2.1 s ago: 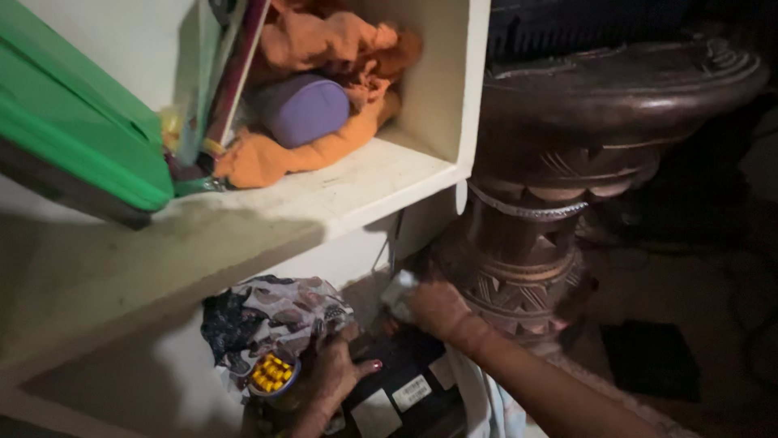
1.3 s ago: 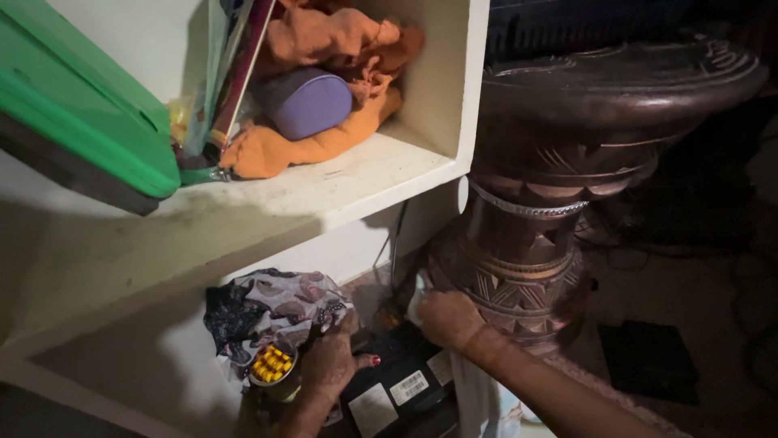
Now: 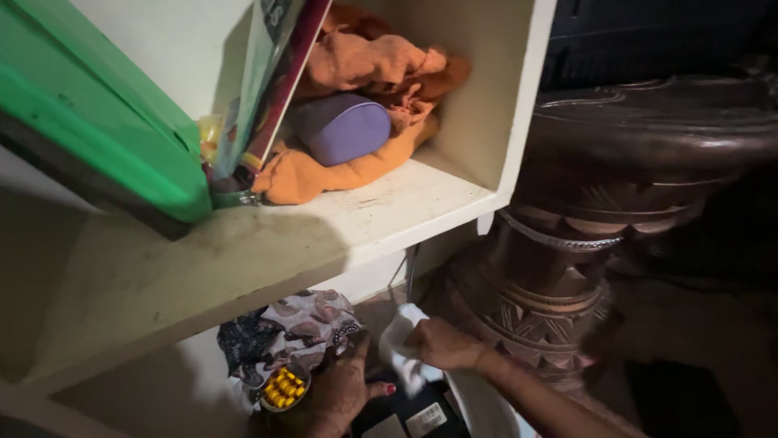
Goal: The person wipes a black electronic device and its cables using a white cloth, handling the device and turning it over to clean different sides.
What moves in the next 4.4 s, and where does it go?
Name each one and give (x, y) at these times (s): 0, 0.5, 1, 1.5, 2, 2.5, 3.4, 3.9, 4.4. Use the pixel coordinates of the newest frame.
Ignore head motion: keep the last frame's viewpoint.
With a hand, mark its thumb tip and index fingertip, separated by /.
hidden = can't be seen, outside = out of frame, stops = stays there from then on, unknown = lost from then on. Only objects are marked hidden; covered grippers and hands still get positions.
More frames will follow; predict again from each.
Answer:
black set-top box: (413, 408) (413, 408) (413, 408) (413, 408) (413, 408) (413, 408) (421, 402) (428, 398) (422, 415)
white cloth: (407, 347) (433, 324) (430, 333) (429, 332) (445, 361) (396, 372) outside (527, 414) (470, 380)
left hand: (393, 388)/(367, 330) (393, 384)/(369, 333) (380, 327)/(380, 319) (385, 318)/(383, 317) (385, 333)/(389, 326) (382, 337)/(383, 329) outside/(415, 358) outside/(421, 351) (436, 425)/(424, 355)
right hand: (415, 353)/(418, 333) (448, 342)/(446, 337) (428, 372)/(421, 358) (426, 372)/(418, 346) (451, 381)/(440, 378) (413, 409)/(397, 388) (503, 386)/(506, 387) (528, 376)/(533, 375) (470, 432)/(465, 395)

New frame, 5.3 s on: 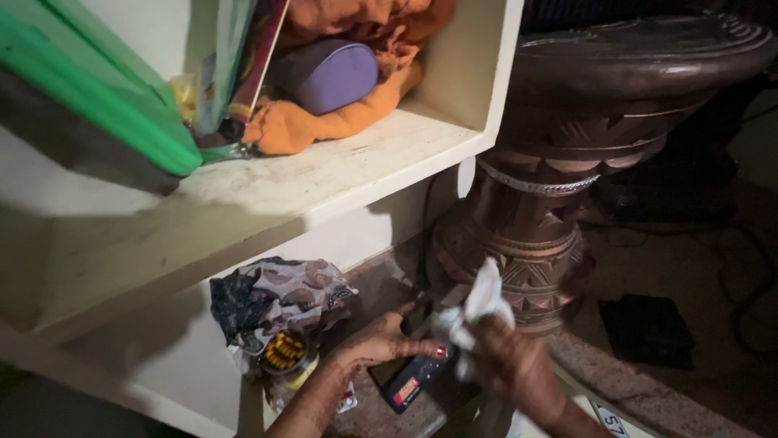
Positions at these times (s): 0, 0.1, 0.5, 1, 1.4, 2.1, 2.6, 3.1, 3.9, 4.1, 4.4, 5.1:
black set-top box: (419, 354) (421, 349) (421, 341) (416, 347) (411, 342) (417, 325) (416, 320) (412, 337) (410, 338) (412, 335) (420, 318) (423, 319)
white cloth: (474, 316) (500, 349) (504, 365) (462, 312) (470, 332) (459, 396) (463, 364) (464, 325) (466, 322) (468, 317) (441, 344) (431, 359)
left hand: (437, 355)/(426, 302) (433, 349)/(418, 306) (433, 338)/(419, 316) (424, 334)/(399, 312) (413, 325)/(394, 310) (412, 326)/(414, 319) (373, 297)/(389, 294) (352, 327)/(364, 326) (387, 322)/(402, 317) stops
right hand: (468, 358)/(462, 325) (498, 336)/(489, 294) (486, 303)/(483, 277) (476, 350)/(461, 307) (463, 324)/(459, 284) (444, 350)/(438, 313) (451, 339)/(443, 301) (462, 344)/(449, 305) (465, 335)/(456, 296) (466, 338)/(456, 299) (433, 399)/(420, 342) (428, 423)/(405, 368)

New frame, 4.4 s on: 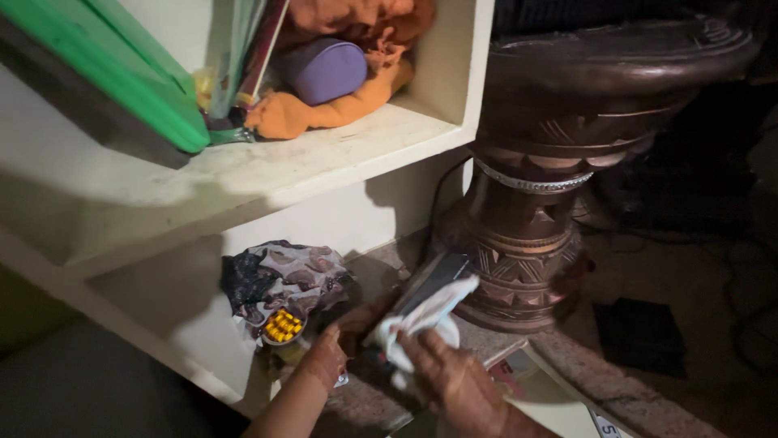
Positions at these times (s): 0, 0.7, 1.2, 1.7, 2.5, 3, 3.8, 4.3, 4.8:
black set-top box: (416, 307) (418, 307) (413, 312) (414, 315) (411, 316) (408, 317) (400, 303) (397, 297) (408, 305)
white cloth: (425, 322) (417, 338) (448, 302) (468, 331) (416, 367) (433, 373) (418, 352) (440, 350) (438, 371)
left hand: (378, 306)/(395, 302) (381, 306)/(400, 302) (377, 310)/(397, 306) (376, 311)/(396, 307) (344, 329)/(362, 322) (349, 340)/(364, 332) (347, 336)/(362, 327) (355, 333)/(373, 323) (354, 332)/(368, 323)
right hand: (414, 373)/(405, 319) (409, 397)/(392, 345) (437, 339)/(435, 298) (458, 290)/(449, 264) (417, 382)/(423, 350) (433, 352)/(440, 323) (413, 367)/(427, 325) (429, 310)/(438, 282) (430, 321)/(429, 312)

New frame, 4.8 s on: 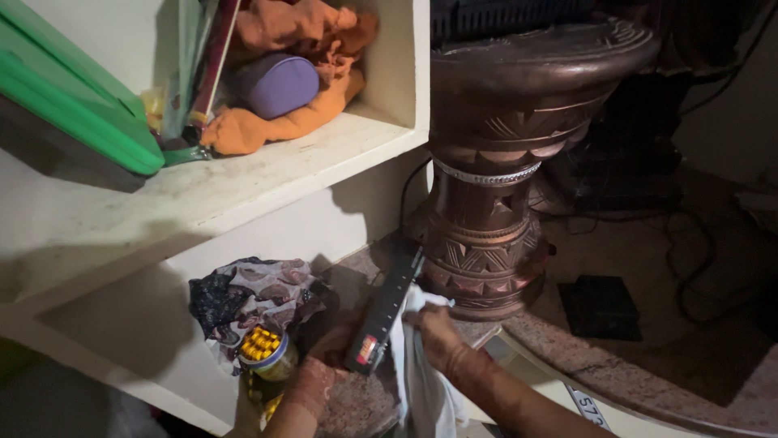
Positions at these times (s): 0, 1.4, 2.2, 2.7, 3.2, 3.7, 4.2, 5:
black set-top box: (385, 305) (394, 304) (393, 302) (390, 307) (392, 314) (388, 312) (390, 315) (403, 353)
white cloth: (419, 365) (408, 391) (414, 361) (404, 376) (413, 385) (423, 361) (420, 331) (444, 356)
left hand: (334, 339)/(348, 329) (331, 330)/(345, 319) (330, 340)/(343, 326) (331, 336)/(345, 326) (344, 351)/(356, 336) (336, 345)/(347, 333) (331, 342)/(343, 330) (390, 310)/(376, 323)
right hand: (406, 318)/(405, 309) (404, 347)/(404, 335) (416, 313)/(413, 312) (407, 338)/(404, 334) (413, 331)/(413, 327) (421, 306)/(421, 292) (436, 308)/(432, 291) (443, 329)/(430, 316)

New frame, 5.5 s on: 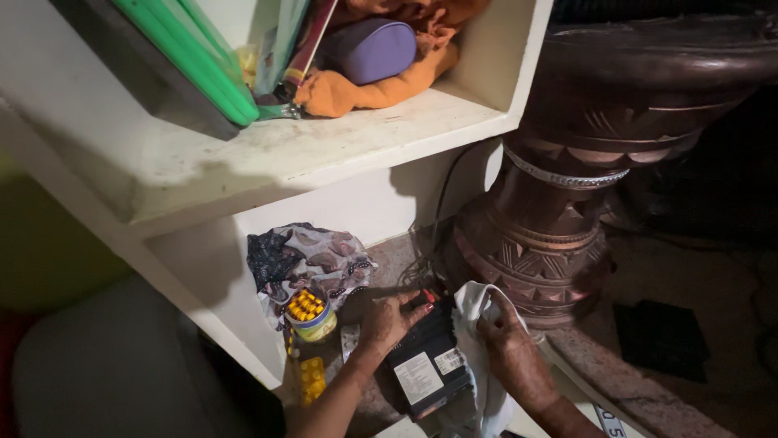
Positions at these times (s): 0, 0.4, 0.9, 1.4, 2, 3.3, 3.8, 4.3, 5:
black set-top box: (435, 359) (436, 354) (436, 352) (436, 350) (443, 339) (444, 334) (446, 339) (454, 335) (441, 335)
white cloth: (481, 359) (480, 351) (479, 343) (477, 351) (477, 370) (476, 372) (469, 375) (449, 387) (453, 398)
left hand: (430, 311)/(415, 293) (423, 312)/(400, 282) (419, 325)/(401, 292) (403, 378)/(397, 353) (413, 337)/(414, 349) (422, 343)/(399, 330) (420, 342)/(406, 332) (411, 344)/(395, 335) (400, 339)/(402, 340)
right hand: (488, 337)/(477, 321) (488, 339)/(472, 320) (488, 340)/(470, 318) (475, 349)/(467, 303) (477, 339)/(469, 310) (431, 288)/(414, 275) (417, 298)/(402, 286) (413, 350)/(396, 329) (455, 380)/(430, 367)

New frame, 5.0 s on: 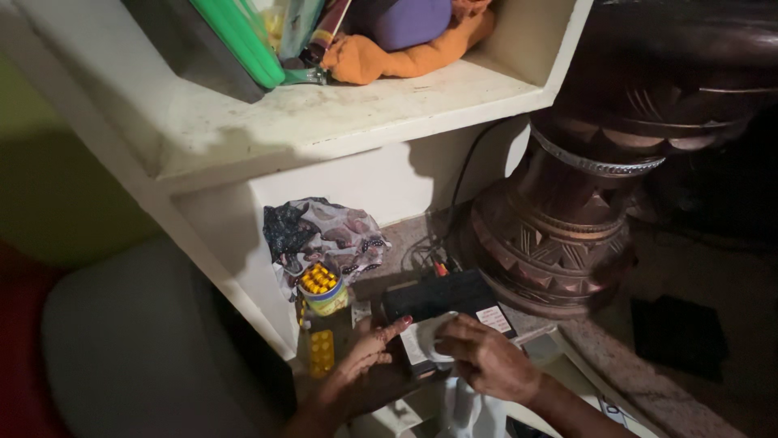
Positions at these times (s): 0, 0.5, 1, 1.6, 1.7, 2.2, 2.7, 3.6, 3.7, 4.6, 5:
white cloth: (459, 383) (444, 379) (458, 313) (412, 369) (412, 380) (400, 368) (406, 365) (517, 337) (488, 323) (484, 321) (492, 322)
left hand: (407, 323)/(408, 324) (402, 324)/(406, 323) (371, 307)/(379, 323) (383, 363)/(388, 347) (385, 361)/(389, 344) (380, 334)/(386, 319) (391, 317)/(394, 299) (377, 328)/(393, 305) (370, 332)/(392, 311) (371, 324)/(381, 327) (389, 316)/(384, 331)
right hand: (462, 366)/(438, 351) (431, 359)/(414, 335) (466, 289)/(455, 264) (407, 385)/(404, 376) (393, 361)/(402, 354) (396, 375)/(387, 356) (400, 376)/(373, 342) (520, 298)/(535, 269) (484, 287)/(479, 265) (461, 334)/(436, 311) (474, 300)/(461, 279)

